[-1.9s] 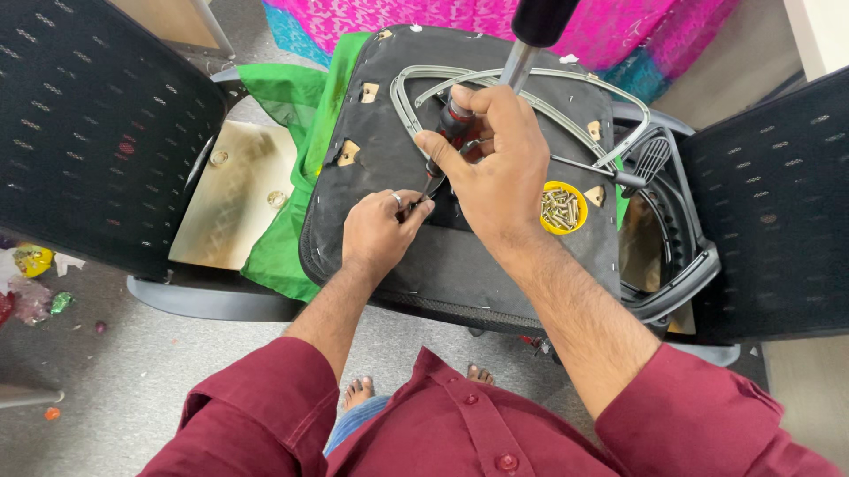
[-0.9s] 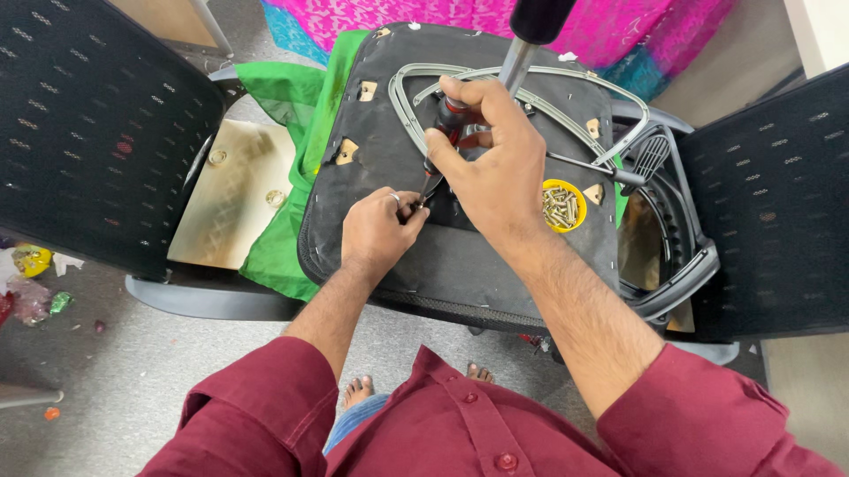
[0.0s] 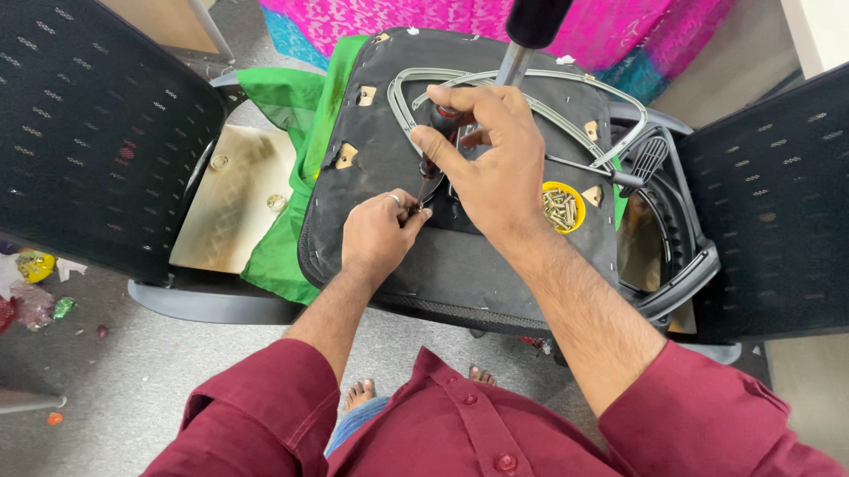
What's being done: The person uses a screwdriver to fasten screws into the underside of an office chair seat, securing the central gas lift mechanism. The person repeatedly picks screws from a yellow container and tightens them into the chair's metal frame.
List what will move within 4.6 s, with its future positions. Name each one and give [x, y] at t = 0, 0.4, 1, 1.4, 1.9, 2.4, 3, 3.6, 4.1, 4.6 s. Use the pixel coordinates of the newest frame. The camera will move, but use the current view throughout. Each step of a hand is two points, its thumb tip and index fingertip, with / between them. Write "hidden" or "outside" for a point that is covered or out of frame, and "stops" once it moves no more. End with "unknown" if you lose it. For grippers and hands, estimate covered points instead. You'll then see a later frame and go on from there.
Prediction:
right hand: [423, 135]/[439, 96] [422, 137]/[437, 97] [431, 135]/[441, 85] [425, 142]/[435, 77] [414, 149]/[433, 97] [414, 147]/[435, 97] [418, 146]/[445, 105] [426, 131]/[438, 102] stops

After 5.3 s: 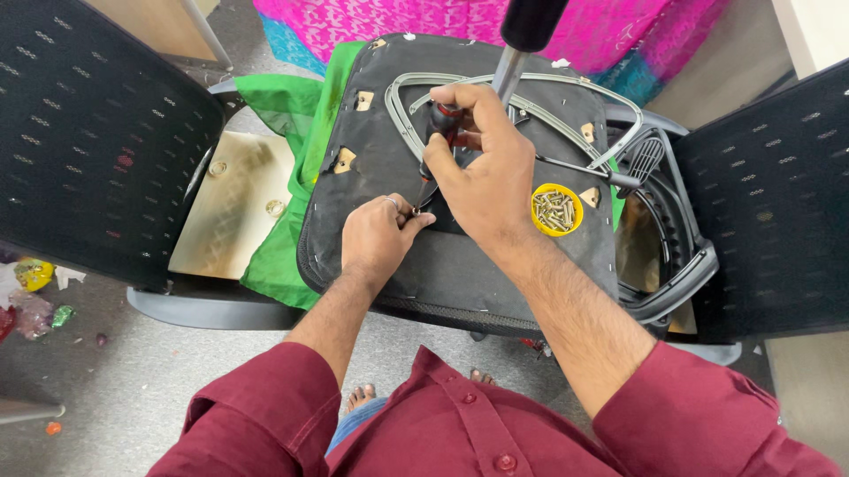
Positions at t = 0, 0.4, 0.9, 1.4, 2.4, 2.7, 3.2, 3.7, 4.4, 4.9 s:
red and black screwdriver: [436, 136] [436, 134] [455, 134] [454, 165] [494, 196] [587, 225] [603, 229] [594, 225] [619, 199] [680, 126]
left hand: [431, 221]/[406, 223] [418, 221]/[416, 210] [424, 213]/[409, 214] [419, 205]/[404, 211] [416, 215]/[418, 189] [486, 228]/[487, 215] [549, 194]/[555, 186] [515, 212]/[520, 205] [481, 232]/[474, 226] [492, 231]/[482, 228]
right hand: [433, 134]/[437, 93] [426, 133]/[439, 85] [441, 131]/[465, 86] [438, 166]/[462, 125] [479, 199]/[521, 163] [572, 223]/[633, 199] [588, 229]/[649, 207] [578, 225]/[639, 199] [594, 204]/[663, 158] [664, 126]/[748, 77]

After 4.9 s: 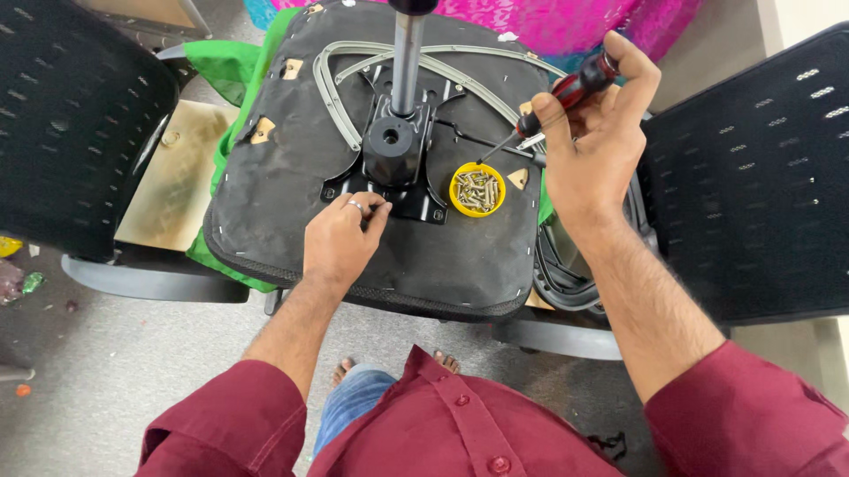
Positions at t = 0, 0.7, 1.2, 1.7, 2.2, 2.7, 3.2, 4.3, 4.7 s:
red and black screwdriver: [554, 103] [531, 96] [489, 96] [462, 71] [495, 20] outside outside [452, 20] [448, 23]
left hand: [387, 208]/[378, 204] [384, 212]/[379, 210] [390, 215]/[384, 214] [384, 215]/[377, 216] [384, 214]/[377, 213] [381, 213]/[374, 211] [383, 201]/[377, 201] [424, 133]/[404, 101] [426, 133]/[407, 98]
right hand: [542, 104]/[612, 54] [512, 94]/[581, 45] [468, 99]/[523, 34] [428, 94]/[471, 7] [458, 38]/outside [493, 16]/outside [460, 23]/outside [435, 20]/outside [434, 25]/outside

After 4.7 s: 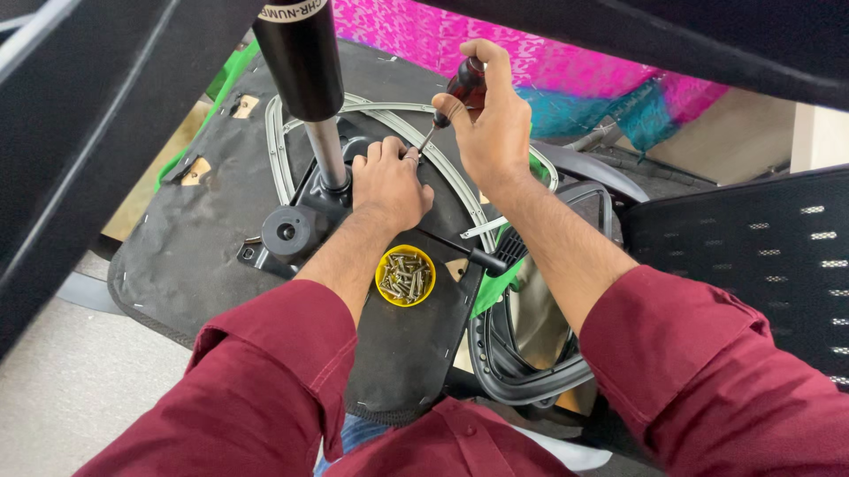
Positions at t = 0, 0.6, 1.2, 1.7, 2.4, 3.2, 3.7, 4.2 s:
red and black screwdriver: [452, 99] [450, 93] [446, 96] [435, 98] [443, 100] [437, 95] stops
left hand: [424, 192]/[411, 153] [425, 187]/[412, 156] [424, 169]/[413, 150] [418, 148]/[408, 146] stops
right hand: [438, 99]/[467, 51] [452, 79]/[465, 39] [441, 77]/[460, 49] [432, 80]/[448, 42] [439, 78]/[465, 65] [433, 73]/[449, 44] [441, 72]/[449, 41] [430, 76]/[450, 50]

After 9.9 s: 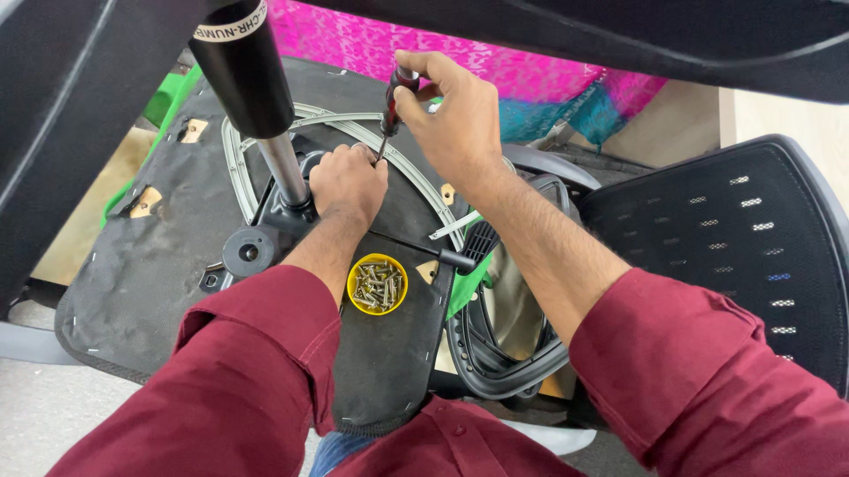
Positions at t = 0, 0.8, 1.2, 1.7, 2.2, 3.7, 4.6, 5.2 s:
red and black screwdriver: [394, 107] [392, 113] [414, 120] [430, 127] [425, 135] [413, 125] [394, 112] [396, 109]
right hand: [399, 93]/[402, 55] [397, 100]/[398, 68] [411, 108]/[428, 85] [439, 133]/[452, 94] [432, 134]/[447, 104] [419, 122]/[430, 96] [390, 97]/[399, 62] [397, 94]/[400, 58]

